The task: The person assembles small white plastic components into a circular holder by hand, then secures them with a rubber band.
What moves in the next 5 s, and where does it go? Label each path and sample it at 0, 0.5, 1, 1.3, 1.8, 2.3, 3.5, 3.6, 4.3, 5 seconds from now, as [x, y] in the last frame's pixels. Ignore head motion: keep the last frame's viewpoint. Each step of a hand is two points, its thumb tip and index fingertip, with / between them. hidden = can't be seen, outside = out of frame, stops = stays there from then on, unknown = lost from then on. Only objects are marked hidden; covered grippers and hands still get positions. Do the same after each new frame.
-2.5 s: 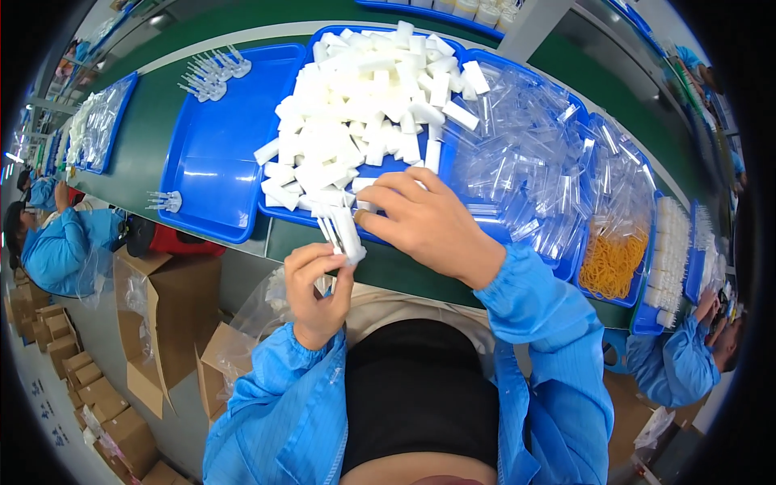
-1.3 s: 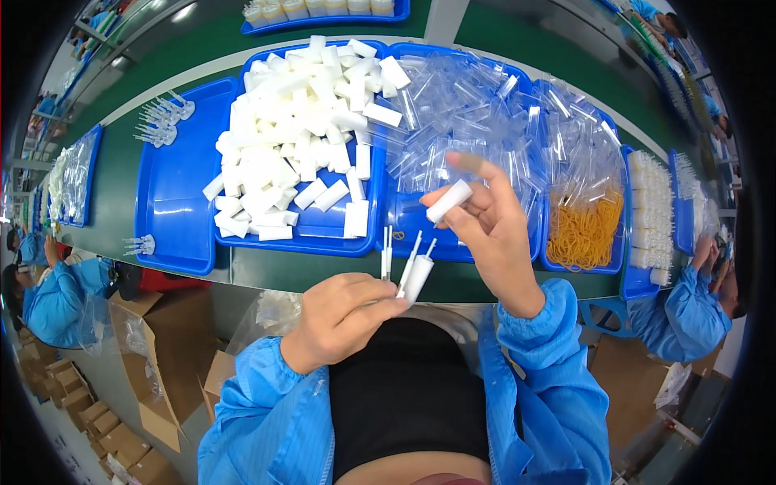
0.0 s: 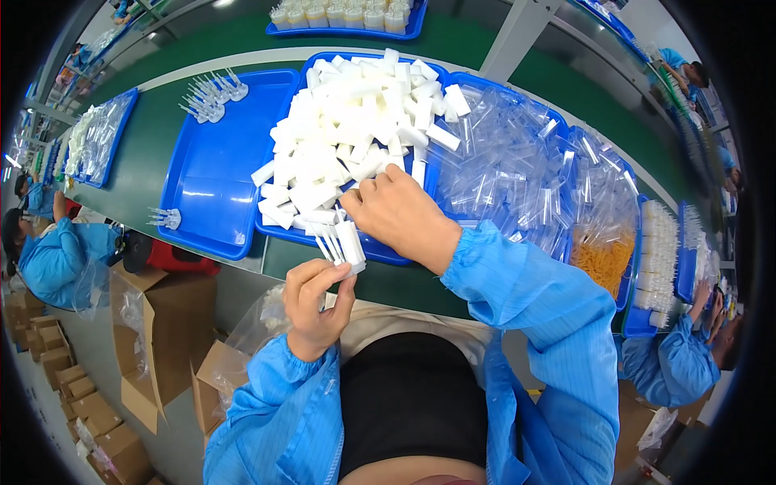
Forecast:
circular pronged plastic holder: [344, 257] [401, 269] [424, 277] [420, 284] [340, 258] [349, 257] [417, 280] [418, 280] [385, 268] [346, 265]
white foam piece: hidden [440, 193] [443, 253] [437, 280] hidden hidden hidden hidden hidden hidden
white foam piece: [369, 196] [369, 196] [369, 196] [369, 196] hidden hidden [434, 259] [431, 264] hidden hidden
left hand: [350, 275]/[345, 265] [395, 292]/[407, 284] [411, 302]/[430, 291] [411, 299]/[410, 288] [350, 277]/[345, 269] [354, 277]/[352, 269] [406, 310]/[422, 297] [405, 310]/[421, 297] [385, 291]/[376, 281] [347, 283]/[337, 275]
right hand: [376, 208]/[371, 201] [437, 199]/[436, 171] [457, 246]/[452, 225] [433, 300]/[433, 269] [369, 205]/[358, 191] [368, 208]/[361, 199] [446, 248]/[444, 227] [443, 256]/[440, 235] [428, 235]/[419, 213] [377, 211]/[365, 206]

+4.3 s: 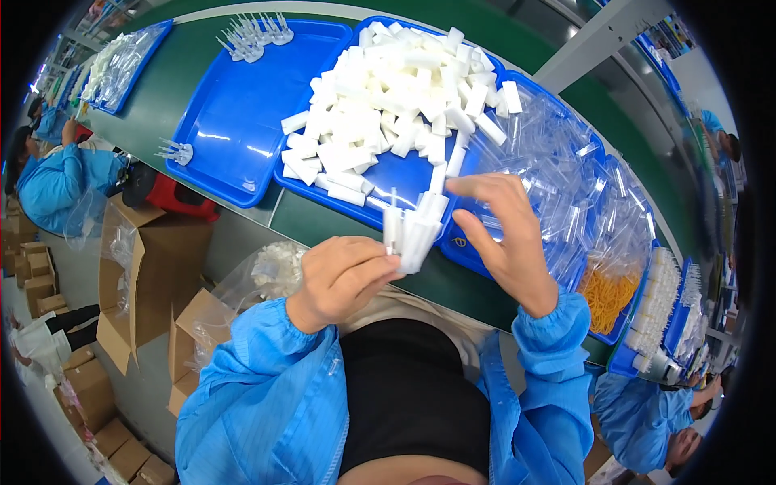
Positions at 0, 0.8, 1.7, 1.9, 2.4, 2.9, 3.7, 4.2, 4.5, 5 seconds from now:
circular pronged plastic holder: [407, 249] [365, 236] [415, 258] [412, 256] [411, 254] [446, 246] [463, 268] [478, 285] [476, 285] [479, 268]
white foam piece: [426, 206] hidden [430, 220] [426, 231] [420, 253] hidden hidden hidden hidden hidden
left hand: [400, 272]/[397, 260] [362, 255]/[356, 244] [392, 291]/[415, 278] [391, 288]/[414, 276] [385, 278]/[399, 267] [423, 270]/[417, 227] [435, 289]/[450, 266] [452, 313]/[461, 263] [458, 308]/[477, 281] [465, 279]/[476, 255]
right hand: [461, 224]/[457, 199] [409, 187]/[399, 179] [445, 212]/[443, 194] [442, 230]/[440, 211] [432, 256]/[435, 247] [469, 273]/[478, 260] [487, 281]/[495, 266] [491, 302]/[508, 288] [484, 305]/[501, 300] [536, 270]/[536, 256]

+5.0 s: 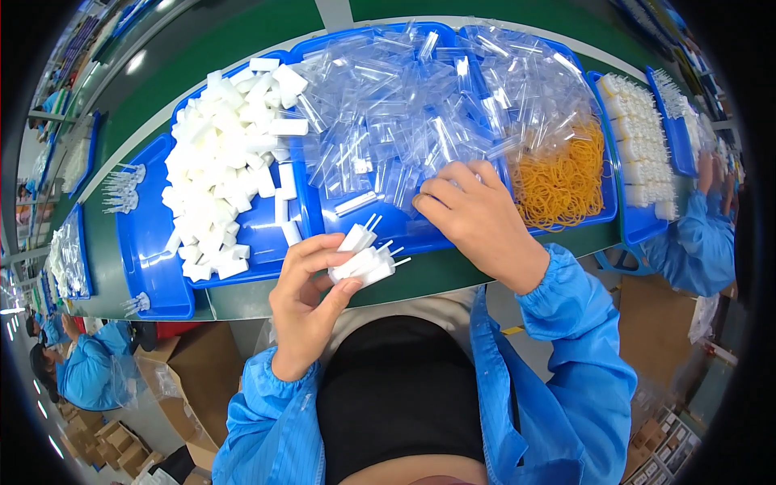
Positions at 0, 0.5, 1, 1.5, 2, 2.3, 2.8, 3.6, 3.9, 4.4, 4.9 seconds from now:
circular pronged plastic holder: [361, 261] [356, 264] hidden hidden hidden [365, 264] [364, 267] [363, 273] [361, 276] [360, 269] [375, 270]
clear plastic sleeve: hidden [428, 188] [411, 233] [408, 238] [419, 232] [406, 243] [386, 258] [384, 265] [381, 269] [383, 267] [393, 276]
right hand: [441, 215]/[430, 202] [420, 203]/[427, 155] [411, 239]/[411, 194] [416, 246]/[411, 198] [422, 227]/[431, 210] [408, 239]/[420, 222] [401, 256]/[414, 236] [397, 271]/[414, 248] [394, 272]/[412, 250] [398, 258]/[410, 239] [418, 256]/[437, 226]

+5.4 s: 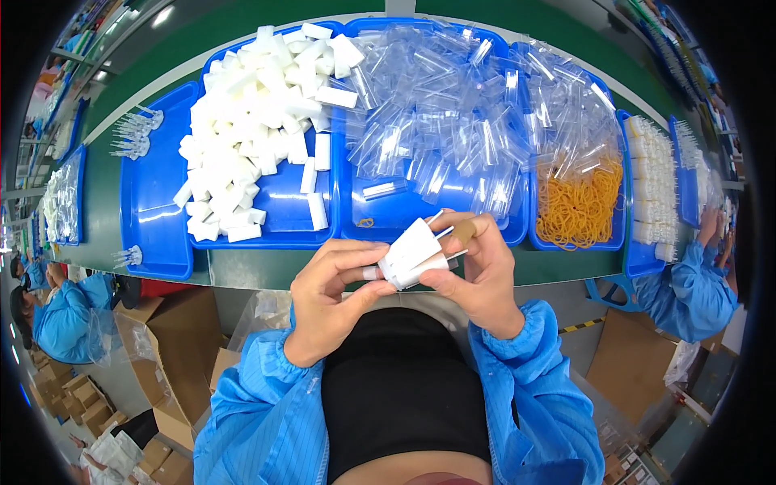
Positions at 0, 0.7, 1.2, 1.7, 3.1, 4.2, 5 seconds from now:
circular pronged plastic holder: [407, 258] [374, 245] [369, 240] [383, 241] [391, 250] [388, 244] [408, 247]
clear plastic sleeve: hidden hidden hidden [451, 200] [425, 241] [409, 248] [433, 251]
left hand: [389, 287]/[381, 250] [374, 272]/[355, 230] [367, 263]/[352, 235] [376, 264]/[363, 230] [393, 265]/[392, 243] [390, 259]/[386, 232] [385, 275]/[373, 241]
right hand: [422, 278]/[447, 239] [458, 211]/[449, 192] [454, 203]/[436, 190] [455, 188]/[450, 162] [434, 230]/[447, 218] [417, 233]/[433, 221] [420, 254]/[443, 216]

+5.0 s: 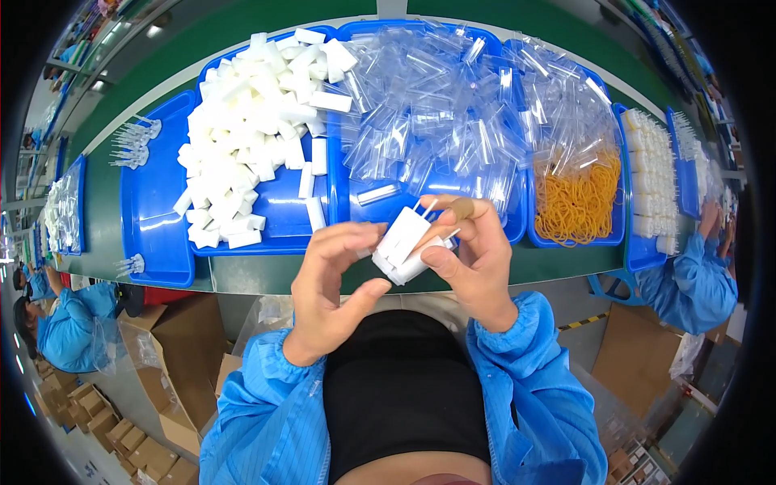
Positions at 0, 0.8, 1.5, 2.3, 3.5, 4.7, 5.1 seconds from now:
circular pronged plastic holder: [406, 249] [368, 232] [390, 248] [393, 246] [387, 253] [414, 246] [387, 255]
clear plastic sleeve: hidden hidden [437, 214] [429, 224] [426, 248] hidden hidden
left hand: [385, 278]/[372, 244] [362, 245]/[355, 215] [393, 267]/[389, 237] [394, 265]/[391, 237] [389, 264]/[389, 248] [393, 278]/[382, 240] [384, 278]/[369, 239]
right hand: [418, 255]/[440, 217] [455, 219]/[444, 203] [445, 211]/[445, 178] [434, 222]/[436, 192] [418, 255]/[421, 235] [428, 268]/[450, 223] [425, 263]/[427, 235]

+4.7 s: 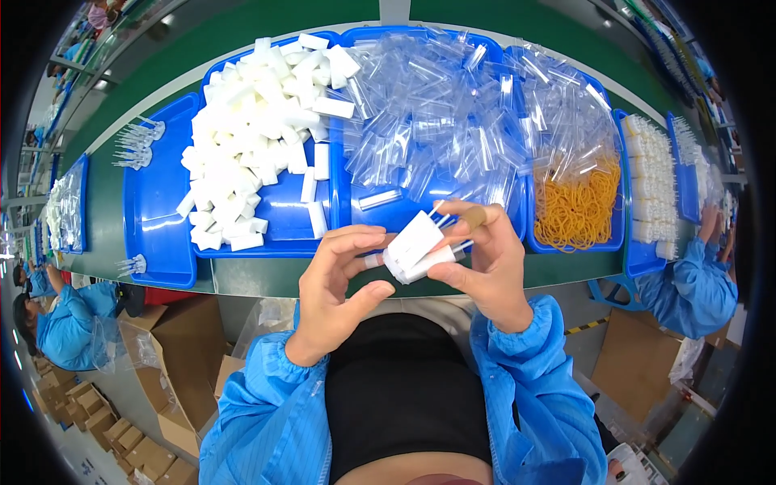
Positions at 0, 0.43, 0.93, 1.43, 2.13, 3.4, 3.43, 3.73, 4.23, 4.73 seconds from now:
circular pronged plastic holder: [415, 251] [388, 259] [349, 240] [369, 246] [400, 254] [377, 242] [377, 243] [375, 242] [390, 235] [383, 243]
clear plastic sleeve: hidden hidden hidden [432, 199] [442, 233] [419, 239] [418, 240] [414, 239] [431, 218] [420, 237]
left hand: [394, 282]/[383, 245] [385, 282]/[371, 244] [353, 261]/[334, 242] [363, 263]/[358, 238] [405, 271]/[402, 243] [382, 253]/[380, 235] [381, 252]/[380, 234] [381, 251]/[374, 235] [374, 256]/[373, 231] [385, 261]/[384, 239]
right hand: [428, 273]/[450, 229] [426, 268]/[428, 240] [396, 216]/[386, 202] [428, 205]/[441, 168] [435, 227]/[443, 221] [411, 243]/[417, 227] [410, 244]/[417, 229] [409, 243]/[419, 226] [422, 224]/[440, 204] [419, 242]/[438, 215]

